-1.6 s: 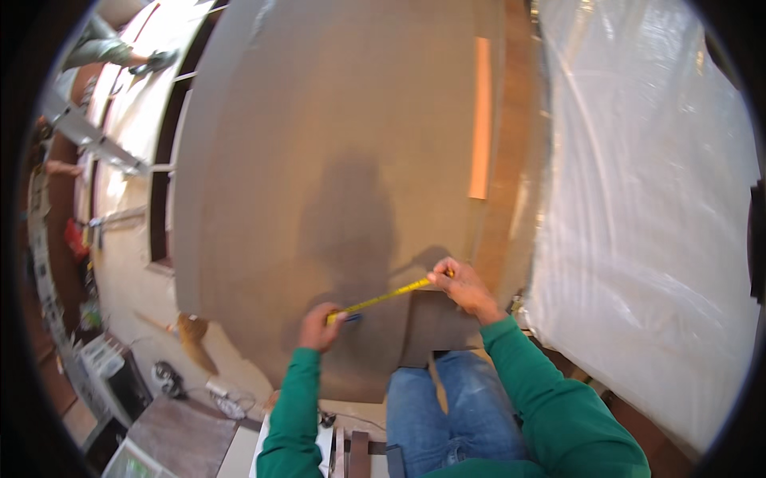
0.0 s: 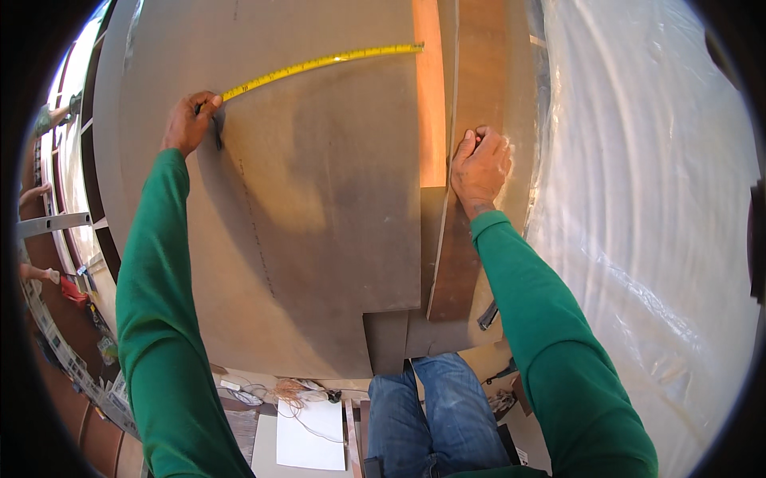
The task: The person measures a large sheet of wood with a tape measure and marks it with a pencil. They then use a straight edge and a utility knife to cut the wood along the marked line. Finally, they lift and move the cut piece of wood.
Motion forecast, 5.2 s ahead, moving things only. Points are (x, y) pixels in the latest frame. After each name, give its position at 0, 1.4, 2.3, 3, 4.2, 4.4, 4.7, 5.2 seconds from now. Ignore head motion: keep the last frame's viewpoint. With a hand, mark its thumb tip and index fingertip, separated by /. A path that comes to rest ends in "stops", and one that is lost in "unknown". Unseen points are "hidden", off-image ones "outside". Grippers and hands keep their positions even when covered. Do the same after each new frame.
yellow tape measure: (208, 105) (203, 90) (207, 92) (208, 91) (276, 55) (286, 60) stops
left hand: (217, 99)/(212, 104) (214, 82)/(203, 93) (216, 84)/(204, 95) (221, 82)/(213, 84) (295, 49)/(277, 56) (301, 56)/(280, 62) (300, 56)/(276, 58) (300, 62)/(282, 56)

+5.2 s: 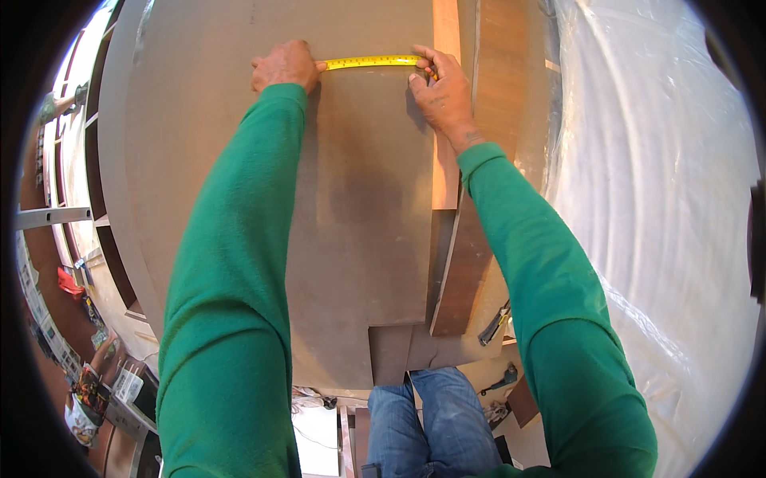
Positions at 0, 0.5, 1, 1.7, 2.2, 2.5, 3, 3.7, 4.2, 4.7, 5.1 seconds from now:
yellow pencil: hidden hidden hidden hidden (452, 74) (451, 79) (455, 81) (457, 84) (467, 48) (380, 44) (378, 47)
right hand: (412, 74)/(413, 51) (438, 56)/(439, 58) (430, 61)/(439, 64) (438, 61)/(439, 66) (422, 84)/(436, 83) (428, 78)/(441, 75) (436, 77)/(437, 63) (436, 80)/(438, 70) (461, 31)/(443, 44) (366, 45)/(371, 49) (366, 52)/(373, 54)

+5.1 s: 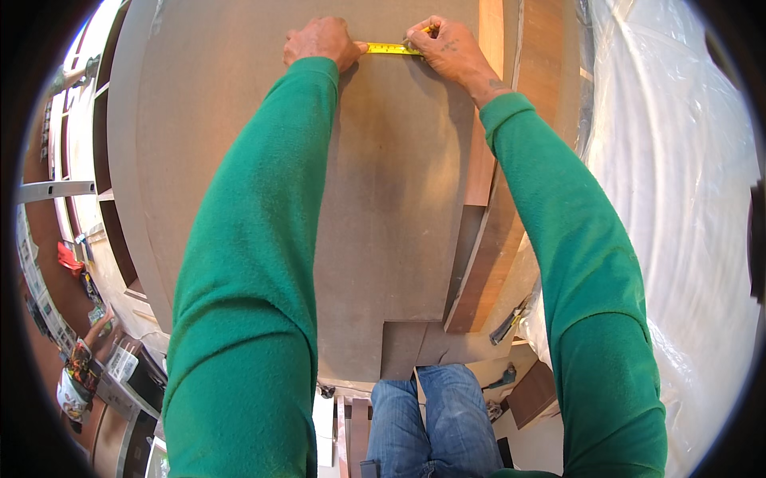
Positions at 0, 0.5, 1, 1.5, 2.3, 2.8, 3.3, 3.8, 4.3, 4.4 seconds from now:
yellow tape measure: (346, 49) (347, 48) (346, 47) (347, 48) (347, 47) (337, 83) (424, 373) (500, 327) (534, 285) (534, 285)
large notched brown wood sheet: (337, 161) (337, 161) (337, 161) (337, 161) (337, 161) (337, 161) (337, 161) (337, 161) (285, 186) (284, 186)
left hand: (362, 45)/(336, 45) (362, 46)/(337, 44) (362, 45)/(336, 45) (362, 45)/(336, 45) (363, 44)/(337, 45) (356, 78)/(342, 77) (413, 346)/(421, 345) (400, 372)/(386, 353) (338, 385)/(354, 387) (339, 382)/(356, 382)
right hand: (412, 35)/(417, 39) (411, 34)/(416, 39) (410, 32)/(415, 37) (410, 31)/(414, 37) (426, 22)/(428, 30) (473, 322)/(463, 317) (426, 376)/(429, 356) (480, 318)/(505, 309) (468, 302)/(477, 299) (454, 310)/(462, 308)

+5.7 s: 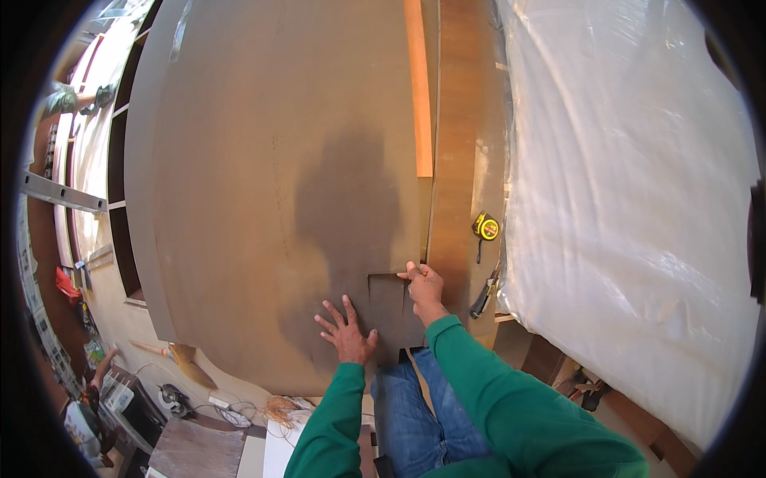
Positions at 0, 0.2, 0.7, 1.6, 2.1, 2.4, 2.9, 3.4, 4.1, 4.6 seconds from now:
large notched brown wood sheet: (291, 155) (273, 172) (273, 172) (273, 172) (273, 172) (273, 172) (273, 172) (265, 220) (265, 221) (267, 198)
long wooden straight-edge plank: (458, 119) (458, 119) (454, 117) (459, 134) (454, 135) (453, 132) (410, 137) stops
left hand: (374, 336)/(343, 298) (370, 335)/(342, 299) (372, 329)/(342, 296) (429, 305)/(434, 300) (436, 305)/(428, 310) (390, 331)/(389, 330) (322, 398)/(341, 405) (322, 385)/(342, 382) (356, 381)/(372, 374) (349, 378)/(354, 376)
right hand: (407, 263)/(409, 269) (421, 267)/(448, 256) (421, 276)/(459, 266) (450, 292)/(475, 289) (472, 238)/(463, 246) (463, 232)/(461, 245) (449, 220)/(457, 224) (420, 179)/(421, 184) (430, 180)/(429, 191) (406, 114)/(414, 122)

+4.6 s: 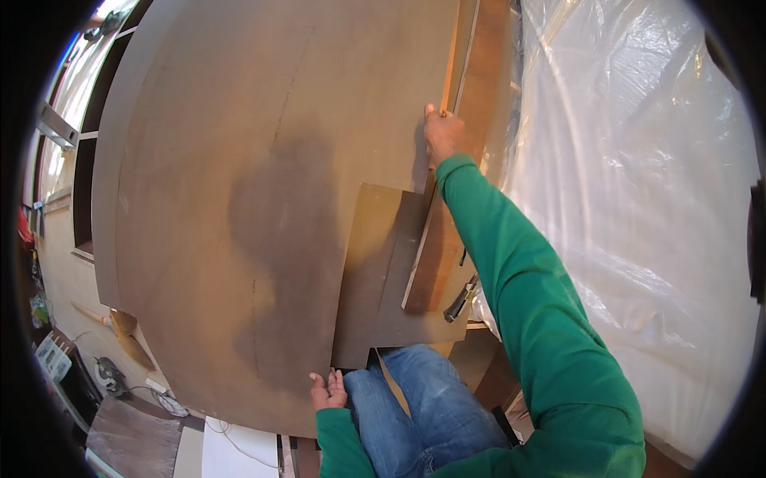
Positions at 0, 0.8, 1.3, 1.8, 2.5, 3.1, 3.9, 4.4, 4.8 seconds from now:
large notched brown wood sheet: (275, 149) (295, 125) (304, 116) (304, 99) stops
long wooden straight-edge plank: (475, 108) (475, 108) (475, 108) (475, 108) (528, 107) (538, 93) (381, 93) (400, 96) (395, 93)
left hand: (309, 374)/(314, 373) (335, 368)/(342, 365) (332, 363)/(342, 364) (335, 353)/(293, 323) (351, 291)/(320, 285) (436, 207)/(412, 221) (315, 188)/(300, 202) (358, 193)/(308, 168) (360, 180)/(314, 150)
right hand: (428, 108)/(432, 119) (428, 84)/(439, 97) (439, 93)/(454, 110) (428, 204)/(449, 205) (429, 246)/(470, 243) (427, 272)/(433, 297) (320, 269)/(334, 273) (340, 262)/(352, 241) (339, 266)/(350, 243)

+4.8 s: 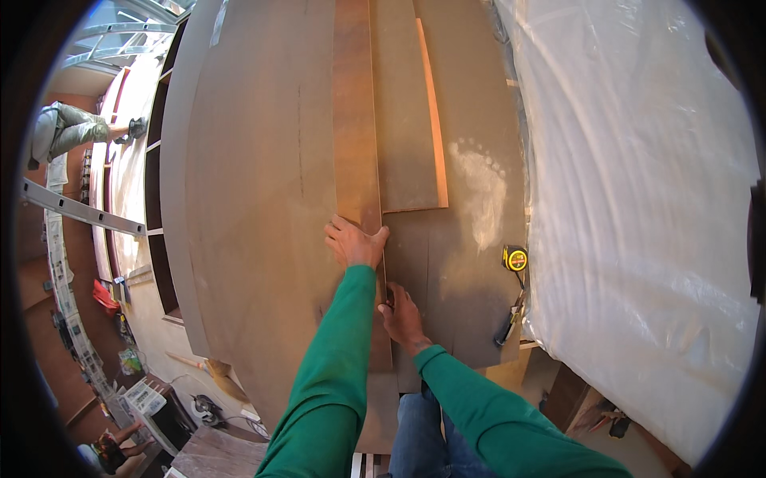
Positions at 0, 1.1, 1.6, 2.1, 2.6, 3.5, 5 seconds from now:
long wooden straight-edge plank: (357, 167) (356, 170) (352, 169) (348, 155) (348, 144) (350, 142) (361, 181)
right hand: (382, 308)/(390, 286) (385, 302)/(391, 283) (392, 300)/(400, 287) (344, 175)/(402, 141) (338, 173)/(382, 145) (340, 172)/(380, 147) (454, 258)/(481, 242)

